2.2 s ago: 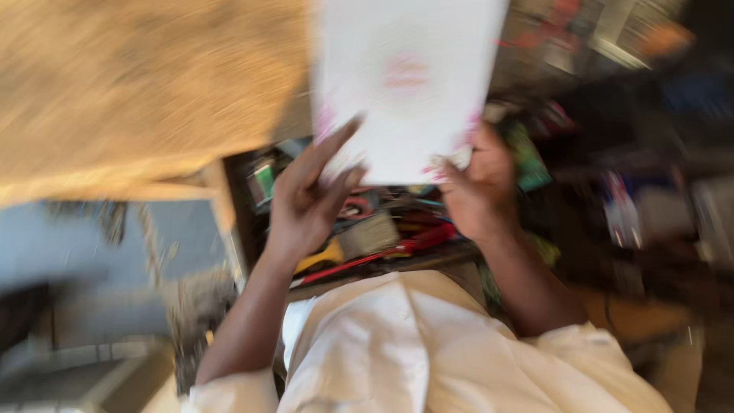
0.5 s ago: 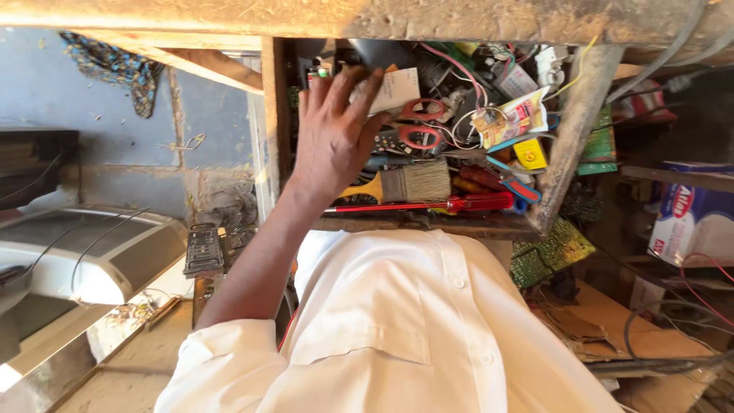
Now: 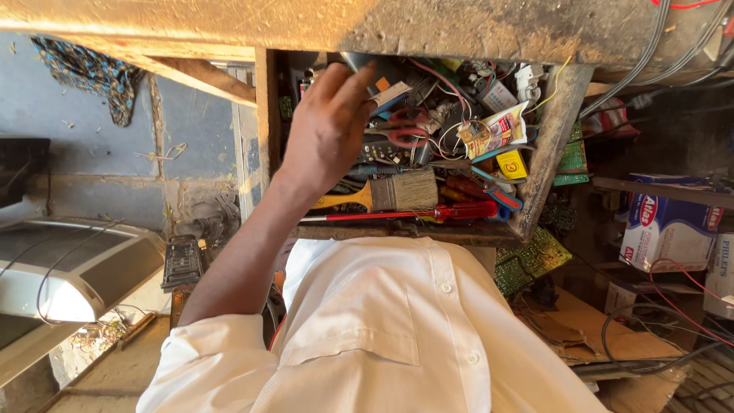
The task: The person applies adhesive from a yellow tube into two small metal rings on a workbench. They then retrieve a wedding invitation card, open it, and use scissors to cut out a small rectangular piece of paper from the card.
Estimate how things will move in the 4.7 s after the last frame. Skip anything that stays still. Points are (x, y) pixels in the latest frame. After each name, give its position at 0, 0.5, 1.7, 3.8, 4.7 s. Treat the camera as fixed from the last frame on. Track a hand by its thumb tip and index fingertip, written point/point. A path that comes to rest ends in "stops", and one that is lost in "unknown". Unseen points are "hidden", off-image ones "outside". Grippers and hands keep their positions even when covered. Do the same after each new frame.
small white paper card with blue lines: (388, 98) (422, 3) outside hidden outside
red-handled scissors: (393, 128) (393, 128) (393, 128) (393, 128) (378, 133)
left hand: (368, 103)/(375, 62) outside outside unknown

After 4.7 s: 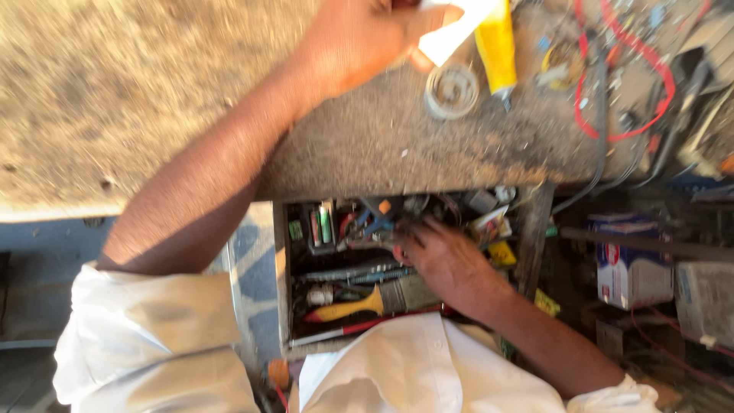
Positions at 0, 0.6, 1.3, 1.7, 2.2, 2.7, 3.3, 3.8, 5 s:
small white paper card with blue lines: (454, 25) (462, 43) (482, 63) (484, 70) (484, 67) (486, 60) (483, 52) (477, 52) (477, 57)
red-handled scissors: (390, 243) (470, 214) (478, 143) (475, 141) (478, 138) (479, 134) (489, 126) (484, 123) (490, 123)
left hand: (450, 11)/(445, 6) (460, 40)/(477, 8) (465, 67)/(495, 20) (467, 72)/(458, 28) (467, 68)/(458, 28) (464, 65)/(474, 10) (467, 69)/(490, 34) (467, 68)/(486, 37) (470, 61)/(492, 40)
right hand: (412, 257)/(398, 234) (471, 230)/(462, 194) (480, 165)/(464, 129) (477, 162)/(458, 126) (477, 160)/(464, 126) (471, 155)/(465, 120) (480, 147)/(473, 111) (473, 143)/(471, 107) (477, 140)/(470, 109)

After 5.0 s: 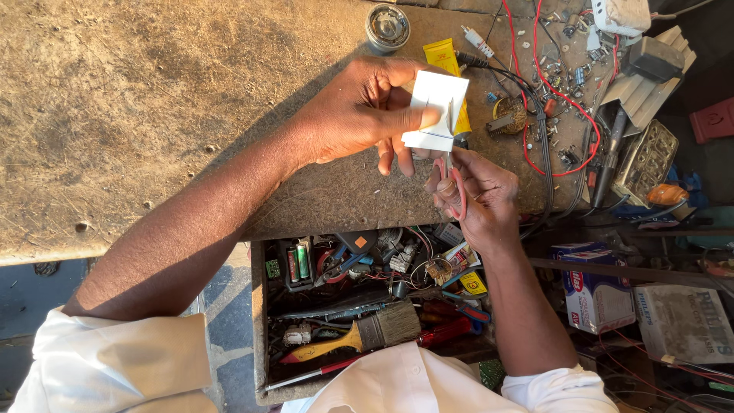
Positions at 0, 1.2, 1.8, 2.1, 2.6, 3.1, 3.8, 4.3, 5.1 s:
small white paper card with blue lines: (436, 111) (432, 115) (433, 117) (431, 120) (441, 124) (443, 125) (448, 126) (450, 132) (440, 94)
red-handled scissors: (451, 165) (445, 163) (446, 162) (444, 164) (447, 170) (449, 169) (449, 168) (450, 173) (466, 175)
left hand: (430, 115)/(447, 97) (428, 113)/(440, 114) (427, 93)/(443, 106) (424, 102)/(440, 104) (429, 107)/(438, 120) (427, 107)/(436, 124) (430, 113)/(426, 139) (433, 118)/(422, 147) (426, 92)/(421, 104)
right hand: (441, 180)/(434, 153) (435, 178)/(428, 155) (438, 175)/(432, 152) (434, 177)/(429, 153) (435, 175)/(428, 164) (435, 173)/(427, 161) (434, 171)/(429, 159) (434, 172)/(428, 162) (449, 188)/(473, 164)

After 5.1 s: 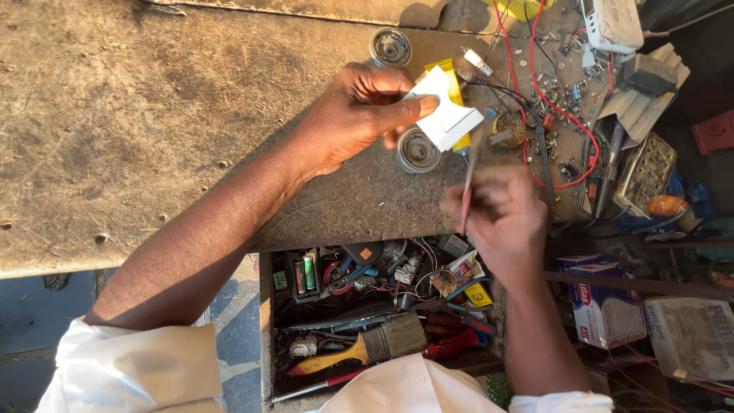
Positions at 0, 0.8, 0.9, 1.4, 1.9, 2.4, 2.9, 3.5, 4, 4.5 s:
small white paper card with blue lines: (443, 110) (398, 123) (397, 122) (418, 130) (440, 133) (432, 136) (424, 117) (424, 141) (433, 131) (438, 137)
red-handled scissors: (469, 187) (461, 195) stops
left hand: (429, 108)/(425, 120) (431, 112)/(423, 112) (434, 112)/(414, 114) (437, 136)/(414, 117) (424, 132)/(433, 102) (423, 141)/(446, 104) (413, 116)/(438, 88) (405, 135)/(432, 112) (418, 125)/(437, 104) (420, 128)/(439, 115)
right hand: (454, 200)/(476, 176) (469, 211)/(470, 190) (470, 208)/(465, 189) (422, 158)/(439, 138) (470, 148)/(480, 129) (467, 147)/(474, 123) (476, 130)/(490, 107) (458, 146)/(459, 130) (478, 151)/(479, 123) (466, 185)/(481, 152)

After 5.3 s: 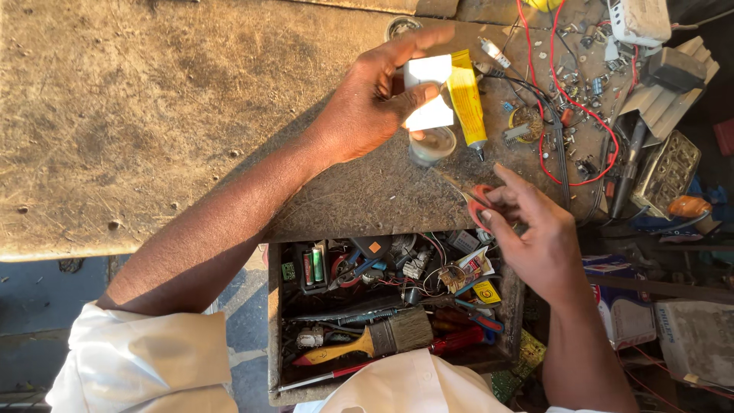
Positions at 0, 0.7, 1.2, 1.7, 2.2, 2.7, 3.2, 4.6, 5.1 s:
small white paper card with blue lines: (429, 93) (453, 168) (445, 175) (451, 135) (456, 130) (461, 132) (461, 134) (461, 128) (458, 127)
red-handled scissors: (470, 197) (475, 217) (469, 223) (485, 221) (460, 201) (456, 192) (454, 189) stops
left hand: (431, 94)/(445, 36) (449, 179)/(465, 158) (443, 187)/(466, 157) (449, 133)/(465, 97) (452, 125)/(473, 95) (451, 129)/(474, 98) (453, 132)/(479, 105) (443, 121)/(468, 92) (440, 119)/(458, 89)
right hand: (487, 212)/(493, 169) (478, 230)/(483, 207) (473, 243)/(476, 217) (485, 242)/(474, 216) (461, 226)/(447, 192) (455, 217)/(444, 183) (454, 213)/(444, 182) (443, 207)/(442, 182) (449, 199)/(443, 176)

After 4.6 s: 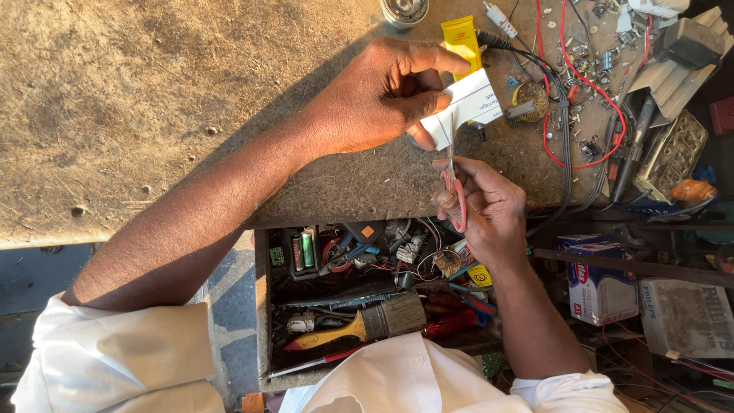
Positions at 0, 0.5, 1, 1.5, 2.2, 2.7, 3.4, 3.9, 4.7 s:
small white paper card with blue lines: (462, 108) (460, 106) (460, 108) (460, 104) (464, 105) (465, 105) (462, 108) (457, 111) (448, 117)
red-handled scissors: (452, 176) (449, 173) (451, 176) (453, 174) (461, 172) (460, 168) (463, 164) (459, 167) (450, 174)
left hand: (444, 100)/(472, 67) (440, 97)/(461, 64) (441, 103)/(461, 62) (445, 105)/(463, 71) (449, 108)/(452, 103) (451, 111)/(452, 103) (451, 119)/(460, 109) (455, 97)/(449, 127) (453, 94)/(442, 132)
right hand: (441, 193)/(440, 166) (446, 184)/(440, 160) (441, 190)/(437, 162) (443, 189)/(441, 158) (451, 184)/(440, 155) (448, 182)/(446, 145) (453, 171)/(441, 145) (446, 182)/(442, 153) (443, 188)/(433, 163)

